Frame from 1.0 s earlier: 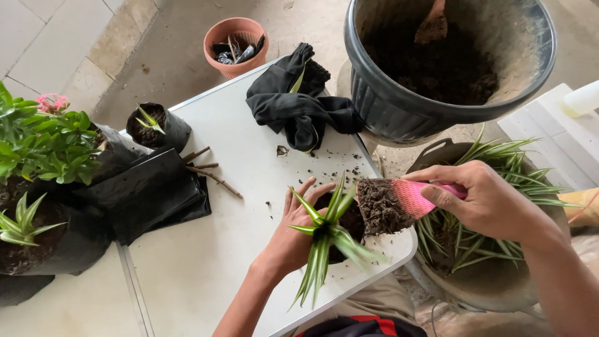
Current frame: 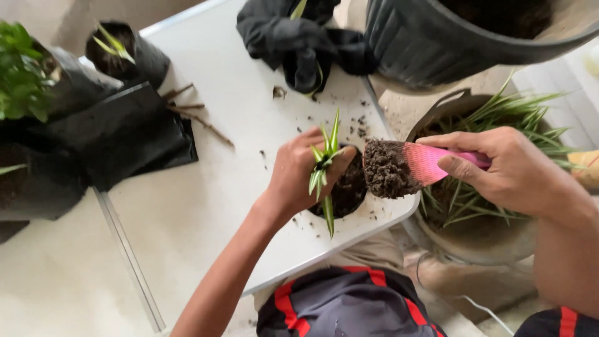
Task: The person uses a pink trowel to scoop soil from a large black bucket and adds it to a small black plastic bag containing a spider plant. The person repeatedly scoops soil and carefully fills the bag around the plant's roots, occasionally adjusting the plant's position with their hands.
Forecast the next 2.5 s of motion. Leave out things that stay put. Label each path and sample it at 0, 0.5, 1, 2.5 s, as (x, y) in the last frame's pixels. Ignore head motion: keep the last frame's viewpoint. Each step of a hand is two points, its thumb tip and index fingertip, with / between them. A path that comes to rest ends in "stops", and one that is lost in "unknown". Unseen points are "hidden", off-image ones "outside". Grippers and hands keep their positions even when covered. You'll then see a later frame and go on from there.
pink trowel: (419, 164) (397, 168) (392, 164) (376, 175)
striped spider plant: (324, 164) (319, 174) (326, 186) (325, 166)
left hand: (351, 151)/(328, 173) (348, 171)/(332, 174) (313, 196)/(319, 177) (335, 177)/(334, 165)
right hand: (441, 162)/(419, 144) (415, 184)/(398, 146) (407, 181)/(396, 141) (413, 168)/(398, 170)

